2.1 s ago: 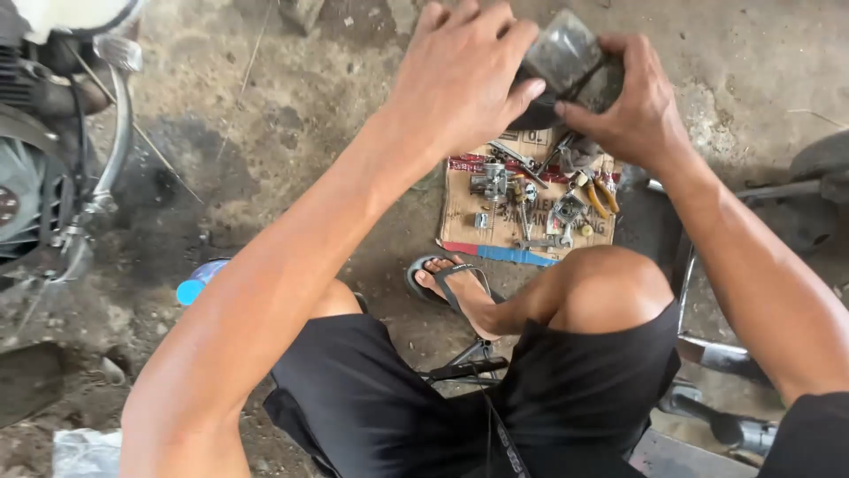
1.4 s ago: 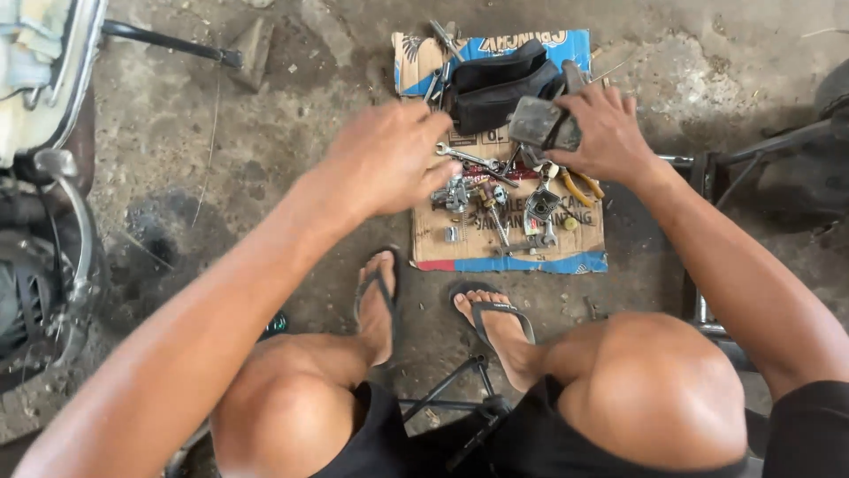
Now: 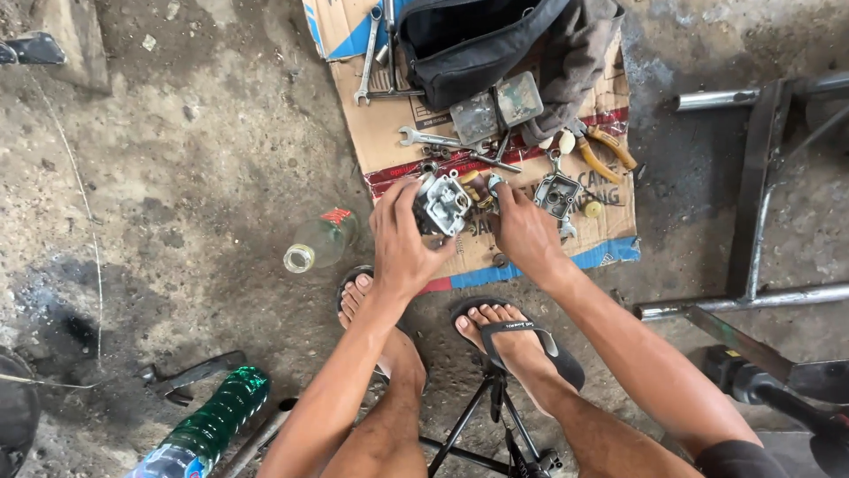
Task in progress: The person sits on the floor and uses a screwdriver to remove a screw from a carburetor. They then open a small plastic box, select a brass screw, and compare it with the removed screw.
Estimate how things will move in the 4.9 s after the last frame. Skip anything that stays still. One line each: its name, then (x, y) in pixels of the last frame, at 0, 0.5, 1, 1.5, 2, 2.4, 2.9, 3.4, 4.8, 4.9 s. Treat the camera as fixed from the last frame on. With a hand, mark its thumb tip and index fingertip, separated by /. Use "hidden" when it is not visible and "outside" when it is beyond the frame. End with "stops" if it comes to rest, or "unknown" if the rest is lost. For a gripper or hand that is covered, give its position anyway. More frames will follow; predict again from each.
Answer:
silver carburetor body: (443, 204) (445, 243) (423, 226) (432, 214) (416, 178) (421, 184) (402, 187) (393, 193) (403, 165) (396, 164)
brown and yellow screwdriver handle: (478, 190) (481, 193) (522, 169) (507, 180) (456, 252) (441, 249) (446, 250) (448, 243) (488, 302) (487, 301)
steel screwdriver shaft: (511, 231) (518, 227) (525, 223) (514, 241) (502, 260) (492, 276) (554, 247) (544, 239) (465, 281) (463, 282)
left hand: (445, 240)/(422, 184) (464, 266)/(408, 219) (455, 261)/(383, 206) (463, 249)/(390, 193) (461, 217)/(380, 165) (458, 218)/(385, 169) (442, 214)/(360, 174) (444, 211)/(357, 185) (430, 190)/(364, 164) (428, 189)/(360, 163)
right hand: (489, 220)/(495, 197) (481, 221)/(492, 205) (535, 199)/(524, 185) (530, 204)/(518, 216) (478, 270)/(478, 266) (480, 276)/(494, 283) (596, 242)/(586, 234) (584, 237)/(574, 229) (475, 303)/(464, 307) (468, 311)/(462, 303)

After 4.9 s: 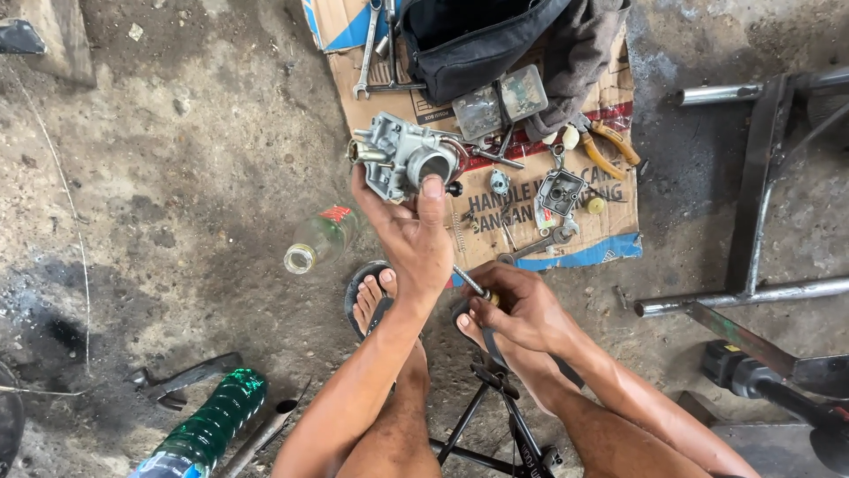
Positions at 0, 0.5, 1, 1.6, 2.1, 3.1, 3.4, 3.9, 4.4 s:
silver carburetor body: (402, 158) (409, 163) (454, 181) (455, 201) (465, 212) (472, 223) (483, 231) (484, 238) (485, 244)
brown and yellow screwdriver handle: (494, 299) (503, 297) (499, 288) (739, 279) (783, 263) (752, 260) (766, 276) (723, 308) (684, 350)
steel screwdriver shaft: (468, 279) (474, 278) (484, 281) (615, 240) (607, 255) (586, 248) (591, 253) (564, 268) (550, 285)
left hand: (435, 184)/(364, 157) (438, 191)/(369, 160) (493, 219)/(411, 165) (488, 237)/(398, 179) (495, 259)/(420, 183) (488, 266)/(437, 186) (499, 268)/(450, 196) (492, 274)/(455, 206) (497, 278)/(461, 212)
right hand: (474, 309)/(468, 300) (484, 299)/(489, 285) (490, 296)/(482, 283) (673, 296)/(704, 254) (720, 278)/(729, 226) (693, 270)/(704, 230) (705, 282)/(717, 236) (640, 316)/(659, 262) (614, 353)/(605, 295)

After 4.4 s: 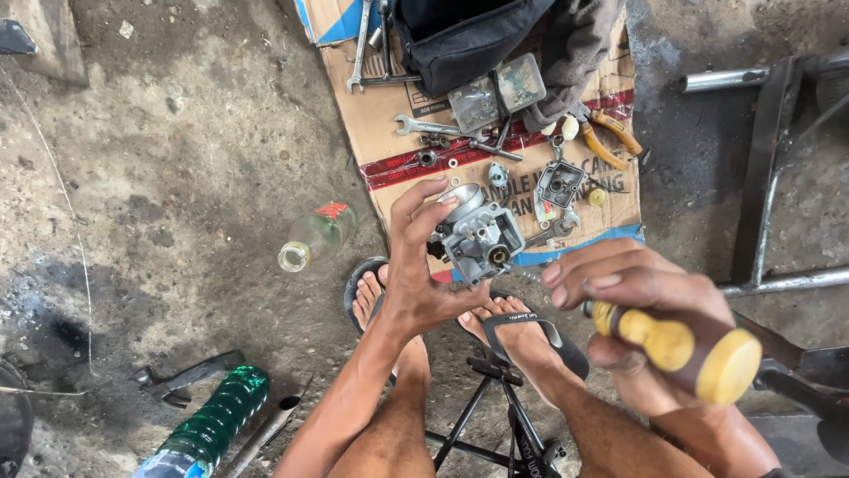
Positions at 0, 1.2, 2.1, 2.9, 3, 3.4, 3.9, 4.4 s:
brown and yellow screwdriver handle: (679, 345) (694, 303) (586, 263) (608, 251) (603, 249) (576, 257) (616, 220) (614, 223)
steel screwdriver shaft: (541, 280) (522, 274) (498, 256) (510, 261) (510, 263) (513, 265) (525, 252) (522, 257)
left hand: (492, 272)/(452, 206) (506, 298)/(467, 216) (478, 288)/(439, 206) (490, 302)/(447, 214) (491, 295)/(448, 212) (491, 294)/(456, 212) stops
right hand: (607, 349)/(598, 290) (625, 325)/(614, 309) (566, 254)/(616, 232) (606, 277)/(637, 203) (551, 313)/(618, 212) (523, 291)/(539, 249) (514, 278)/(542, 235) (524, 257)/(543, 231)

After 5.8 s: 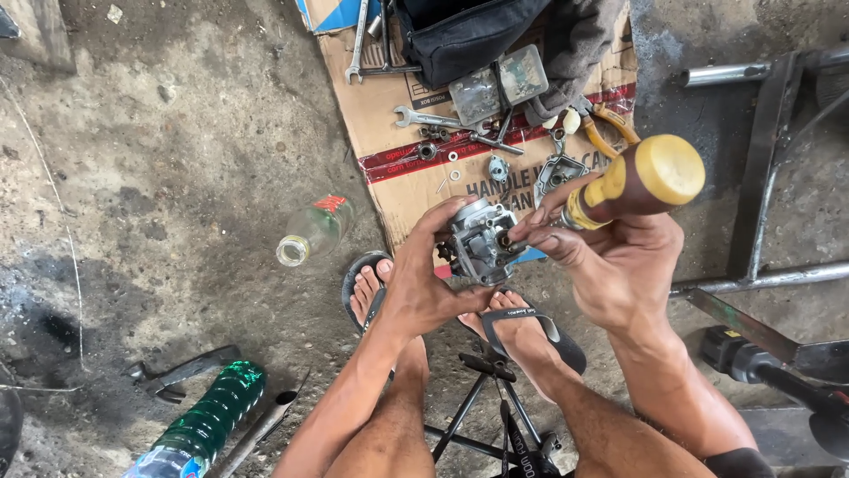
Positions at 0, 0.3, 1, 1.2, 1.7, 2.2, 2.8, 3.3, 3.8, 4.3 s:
silver carburetor body: (483, 240) (477, 237) (476, 232) (471, 233) (463, 234) stops
brown and yellow screwdriver handle: (637, 182) (636, 174) (702, 151) (549, 180) (506, 204) (497, 203) (495, 205) (497, 198) (500, 190) (490, 204)
steel screwdriver shaft: (537, 231) (534, 229) (571, 220) (567, 224) (559, 231) (554, 228) (552, 227) (554, 224) (553, 220) (546, 224)
left hand: (490, 287)/(460, 200) (490, 284)/(453, 199) (485, 282)/(447, 198) (487, 281)/(440, 199) (473, 265)/(446, 199) (461, 263)/(451, 199) (456, 264)/(456, 199) stops
right hand: (537, 234)/(566, 213) (538, 238)/(539, 208) (593, 225)/(574, 220) (525, 235)/(536, 210) (518, 232)/(534, 237) (520, 237)/(537, 241) (521, 240)/(536, 236) (518, 242)/(529, 234) stops

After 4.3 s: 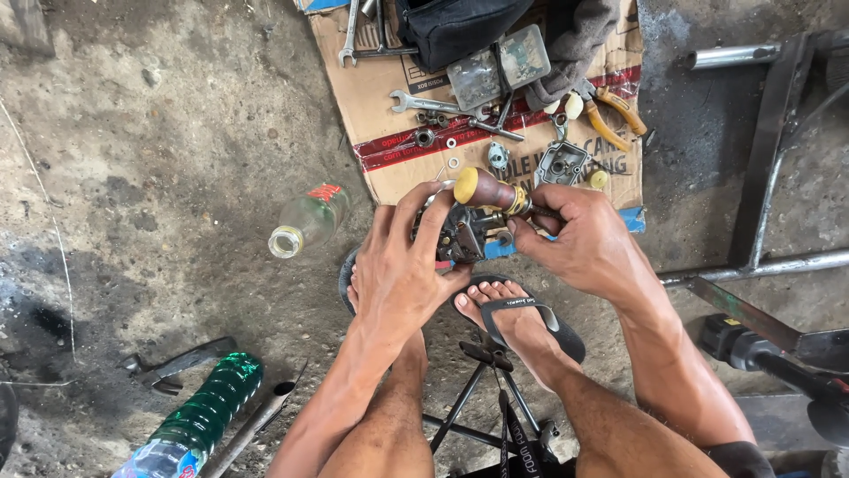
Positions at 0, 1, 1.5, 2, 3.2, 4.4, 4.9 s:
brown and yellow screwdriver handle: (490, 191) (491, 187) (497, 184) (494, 190) (657, 131) (680, 134) (691, 136)
steel screwdriver shaft: (547, 212) (548, 211) (552, 211) (549, 213) (609, 225) (625, 240) (632, 234)
small brass jet screw: hidden (505, 222) (510, 224) (508, 223) (557, 254) (577, 280) (579, 254)
left hand: (452, 258)/(451, 184) (456, 261)/(452, 185) (453, 259)/(449, 183) (452, 261)/(450, 184) (462, 286)/(435, 194) (470, 289)/(439, 196) (460, 283)/(425, 196)
right hand: (515, 226)/(528, 225) (518, 224)/(524, 224) (520, 228)/(527, 220) (518, 227)/(529, 226) (571, 268)/(574, 250) (585, 284)/(580, 251) (584, 258)/(566, 236)

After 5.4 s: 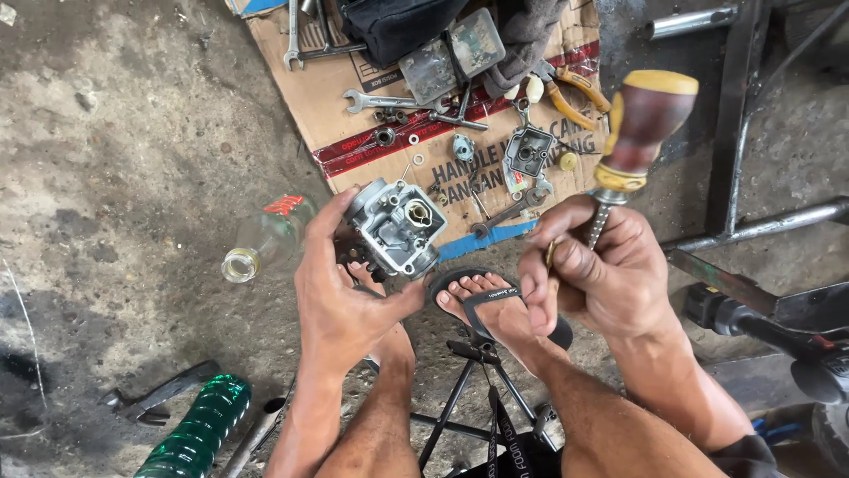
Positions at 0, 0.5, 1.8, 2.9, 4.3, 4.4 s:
silver carburetor body: (395, 228) (401, 230) (404, 198) (398, 184) stops
brown and yellow screwdriver handle: (643, 127) (668, 136) (596, 113) (444, 164) (438, 175) (438, 175)
steel screwdriver shaft: (596, 230) (602, 250) (581, 184) (480, 191) (476, 203) (476, 203)
small brass jet screw: (549, 255) (555, 276) hidden hidden hidden hidden
black zippered tool bag: (401, 21) (401, 21) (401, 21) (401, 21) outside outside
left hand: (419, 280)/(349, 198) (424, 288)/(355, 200) (428, 229)/(370, 169) (415, 215)/(371, 156) (441, 38)/outside (442, 24)/outside
right hand: (567, 257)/(551, 245) (570, 294)/(542, 261) (549, 181)/(544, 183) (484, 200)/(488, 186) (474, 175)/(471, 175) (477, 176)/(470, 172)

